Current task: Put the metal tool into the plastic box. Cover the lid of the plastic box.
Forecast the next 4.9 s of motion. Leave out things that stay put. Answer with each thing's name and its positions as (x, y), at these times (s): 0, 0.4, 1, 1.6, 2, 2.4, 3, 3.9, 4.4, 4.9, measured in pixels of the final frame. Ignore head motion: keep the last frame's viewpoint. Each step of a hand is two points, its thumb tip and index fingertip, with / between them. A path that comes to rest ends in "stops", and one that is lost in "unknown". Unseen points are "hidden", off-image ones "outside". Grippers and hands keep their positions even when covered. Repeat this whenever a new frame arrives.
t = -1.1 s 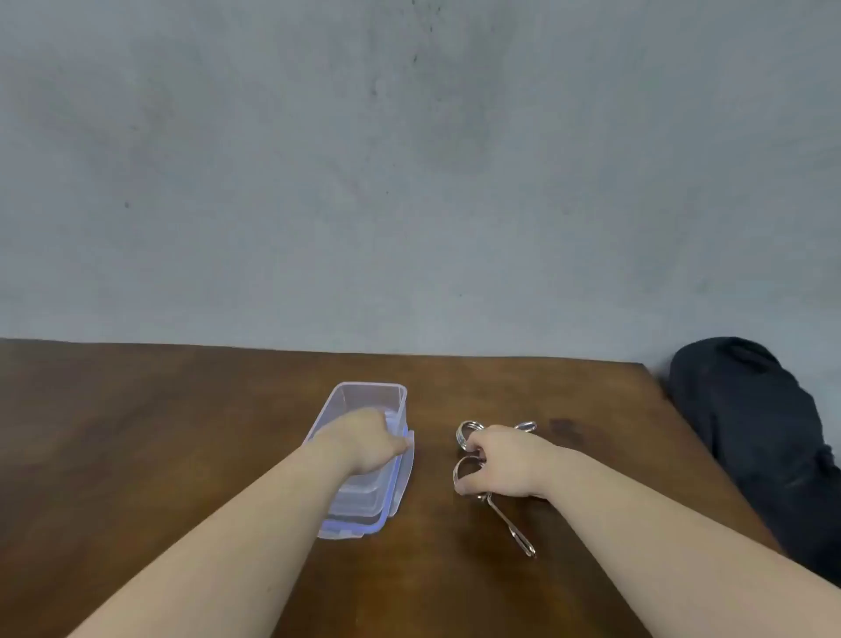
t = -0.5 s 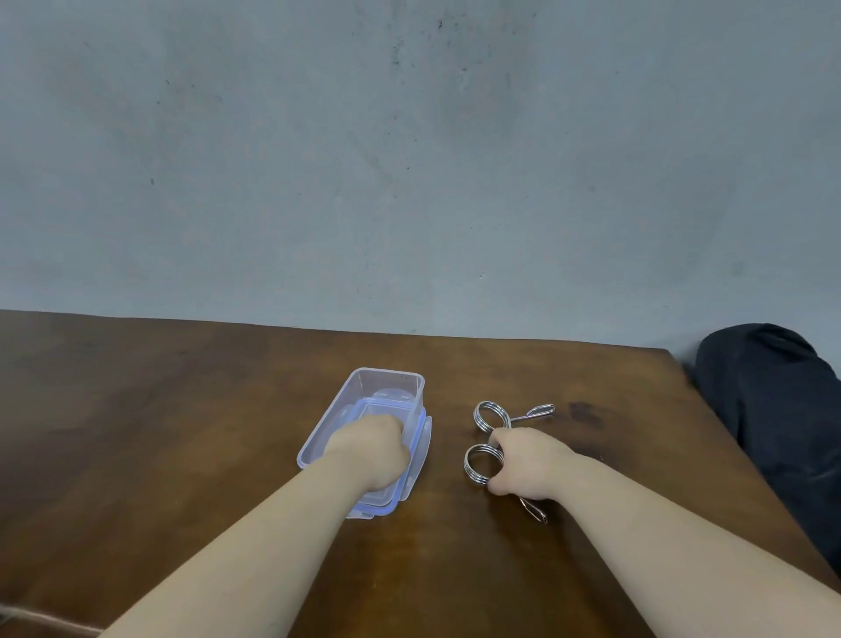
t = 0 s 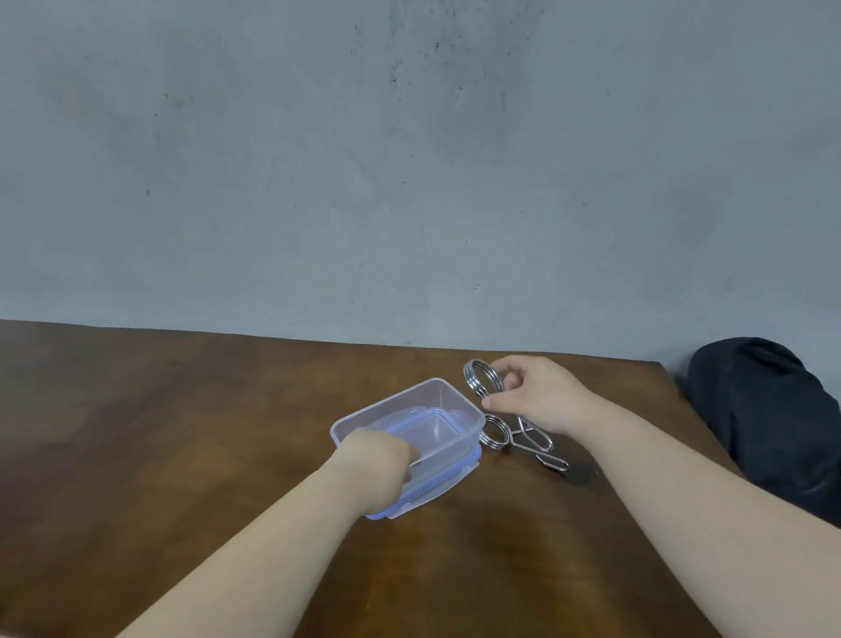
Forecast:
clear plastic box: (410, 434) (424, 447) (425, 448) (440, 447) (443, 445) (445, 447) (443, 445) (473, 393) (500, 412) (490, 447)
clear lid with blue rim: (420, 463) (429, 467) (441, 467) (441, 467) (441, 467) (441, 467) (441, 467) (443, 461) (410, 456) (457, 444)
metal spring clamp: (506, 399) (455, 416) (405, 451) (475, 445) stops
metal spring clamp: (516, 439) (516, 439) (516, 439) (516, 439) (538, 423) (438, 368) (444, 430) (500, 443) stops
left hand: (377, 470)/(400, 466) (416, 473)/(410, 447) (401, 506)/(384, 429) (400, 488)/(397, 432) (401, 487)/(400, 434) (401, 487)/(400, 436) (401, 485)/(401, 437) (414, 502)/(416, 492) (347, 415)/(349, 428) (411, 369)/(414, 385)
right hand: (482, 402)/(484, 381) (440, 426)/(437, 408) (399, 466)/(394, 454) (537, 420)/(499, 398) (526, 458)/(518, 425) (408, 394)/(411, 376) (418, 442)/(425, 419) (482, 419)/(511, 427) (512, 435)/(544, 445) (536, 442)/(530, 449)

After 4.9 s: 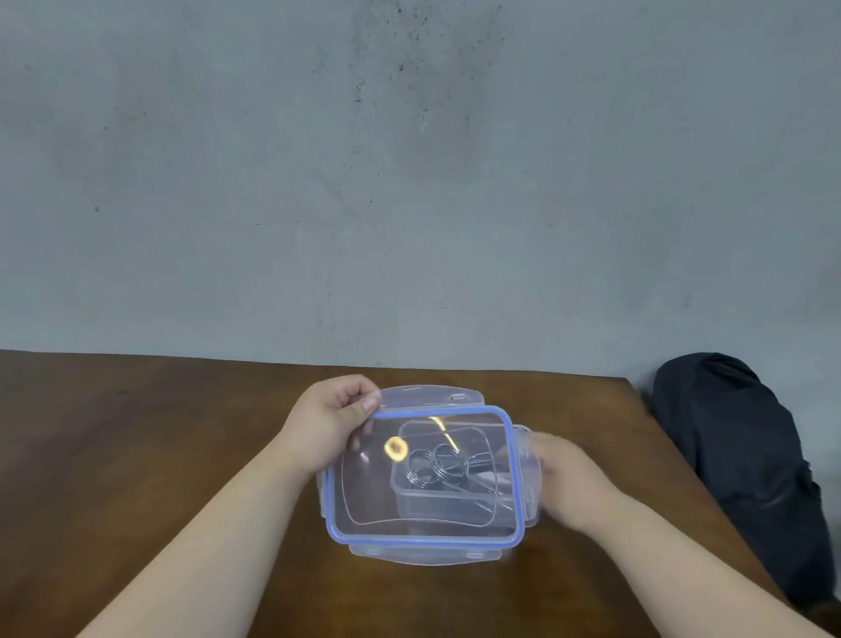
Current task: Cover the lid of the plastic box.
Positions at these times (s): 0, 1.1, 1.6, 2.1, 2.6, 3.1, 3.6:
clear plastic box: (460, 474) (469, 489) stops
clear lid with blue rim: (424, 475) (468, 463) (469, 469) stops
left hand: (373, 399)/(376, 416) (407, 420)/(411, 439) (408, 427)/(416, 440) (409, 430)/(416, 410) (441, 440)/(445, 421) (437, 519)/(454, 423) (447, 518)/(439, 420)
right hand: (505, 470)/(499, 477) (512, 412)/(508, 428) (520, 422)/(510, 426) (521, 431)/(504, 417) (521, 427)/(500, 426) (504, 526)/(475, 424) (490, 523)/(481, 423)

